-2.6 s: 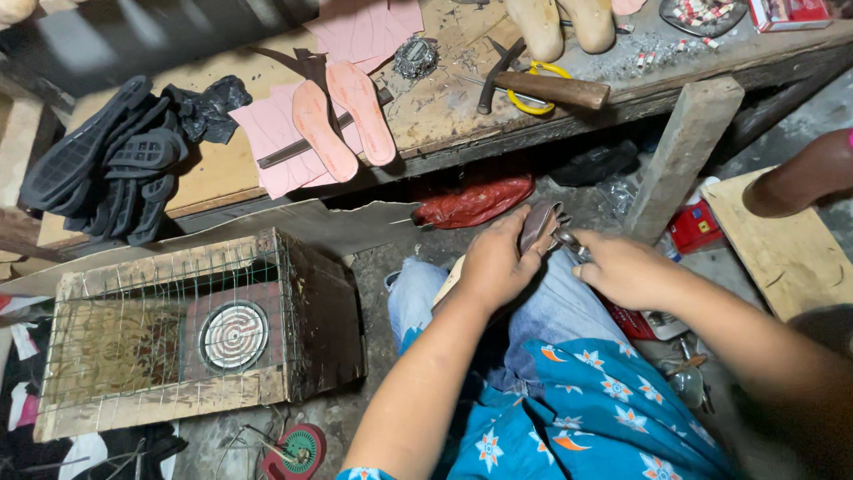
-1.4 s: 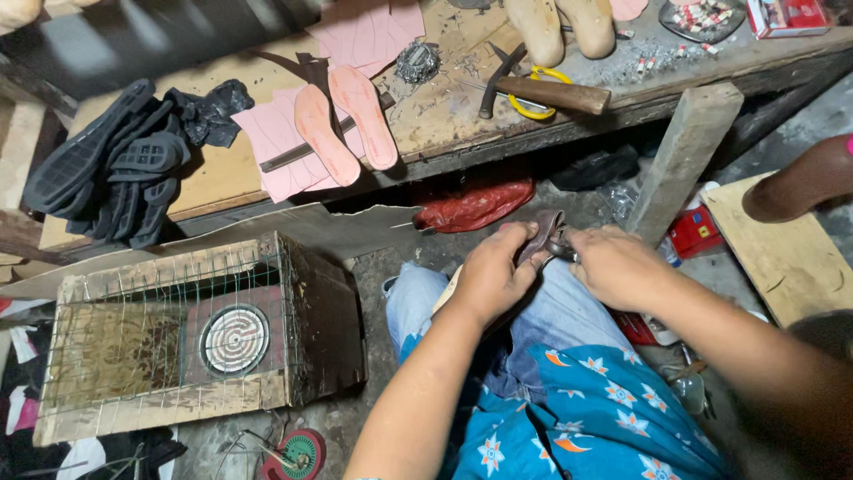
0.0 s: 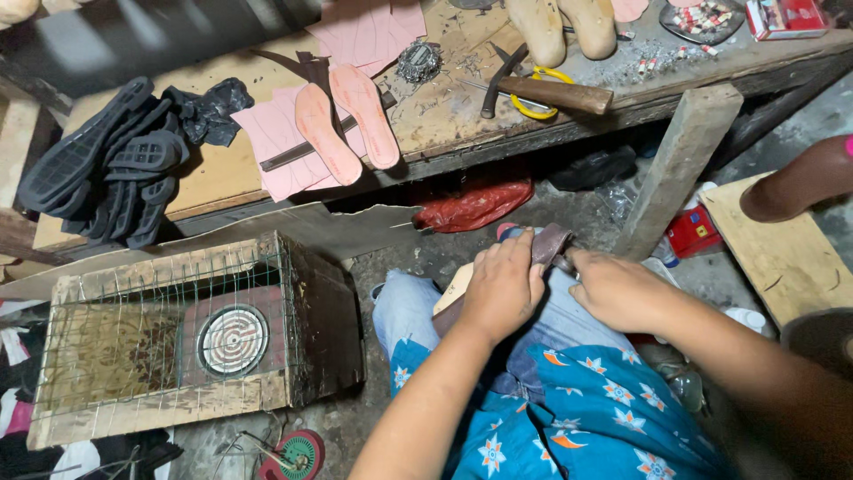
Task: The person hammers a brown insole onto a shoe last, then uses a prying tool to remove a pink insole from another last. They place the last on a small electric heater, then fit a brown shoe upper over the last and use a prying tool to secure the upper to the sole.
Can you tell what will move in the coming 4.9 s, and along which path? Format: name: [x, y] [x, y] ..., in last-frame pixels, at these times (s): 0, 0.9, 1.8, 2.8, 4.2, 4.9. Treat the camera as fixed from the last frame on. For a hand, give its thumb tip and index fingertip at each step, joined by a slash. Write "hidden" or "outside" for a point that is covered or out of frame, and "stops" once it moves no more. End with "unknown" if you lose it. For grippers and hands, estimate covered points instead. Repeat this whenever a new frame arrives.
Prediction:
left hand: [541, 272]/[529, 230] [540, 259]/[530, 229] [545, 250]/[535, 235] [545, 260]/[533, 233] [550, 257]/[541, 233] [557, 253]/[545, 229]
right hand: [573, 291]/[575, 259] [586, 282]/[571, 248] [581, 280]/[579, 259] [595, 275]/[587, 257] [593, 276]/[594, 270] [597, 274]/[593, 255]

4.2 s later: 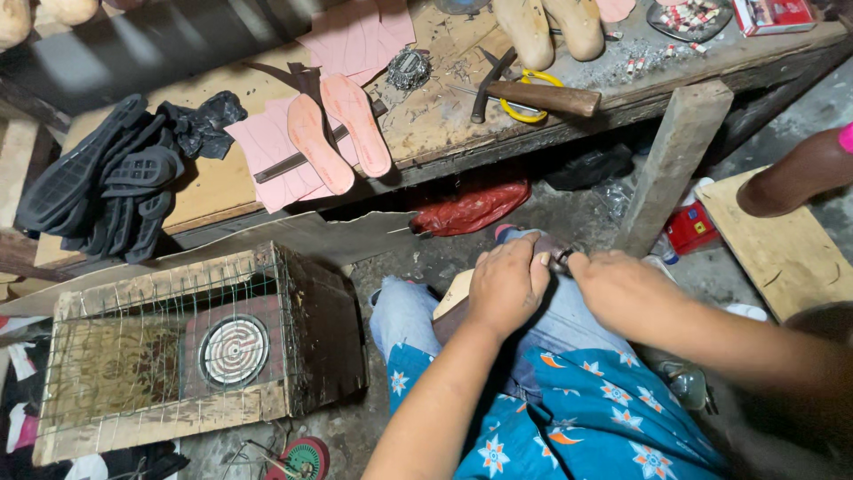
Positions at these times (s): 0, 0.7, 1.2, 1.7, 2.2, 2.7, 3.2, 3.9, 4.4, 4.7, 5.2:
metal pincers: [564, 260] [571, 258] [567, 261] [578, 267] [571, 267] [573, 273] [582, 269] [561, 262] [571, 265] [559, 265] [571, 268]
left hand: [544, 260]/[535, 235] [550, 255]/[539, 232] [550, 249]/[545, 236] [557, 263]/[547, 241] [553, 252]/[547, 249] [559, 262]/[554, 248] [555, 258]/[547, 247] [545, 251]/[548, 242] [541, 256]/[542, 241] [544, 253]/[547, 240] [538, 254]/[542, 236]
right hand: [589, 277]/[589, 272] [593, 276]/[588, 256] [592, 284]/[595, 278] [601, 287]/[595, 272] [578, 293]/[572, 270] [600, 285]/[602, 279] [586, 295]/[567, 277] [580, 282]/[585, 275] [575, 294]/[593, 292] [583, 285]/[584, 273] [571, 297]/[584, 294]

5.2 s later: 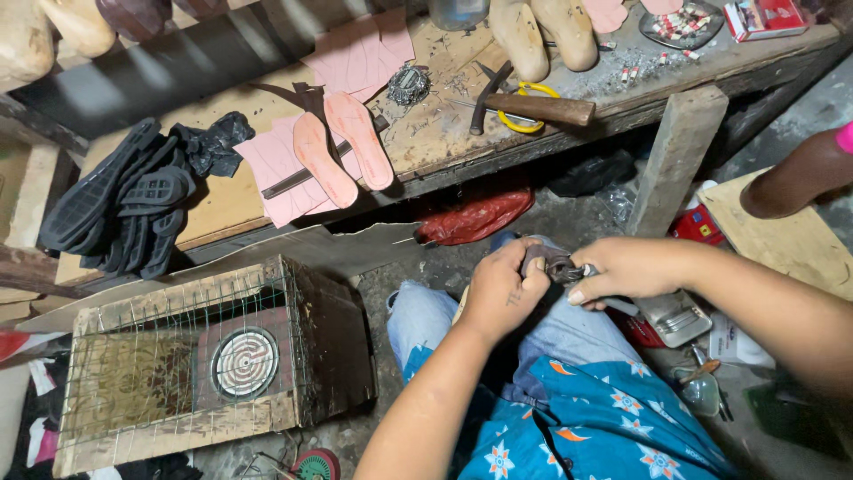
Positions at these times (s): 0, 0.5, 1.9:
shoe last with brown upper: [505, 285] [514, 282] [485, 275]
metal pincers: [573, 275] [568, 312] [450, 143]
left hand: [538, 262]/[542, 243] [535, 260]/[540, 246] [510, 260]/[491, 256]
right hand: [574, 303]/[587, 300] [538, 310]/[564, 329] [481, 103]/[486, 82]

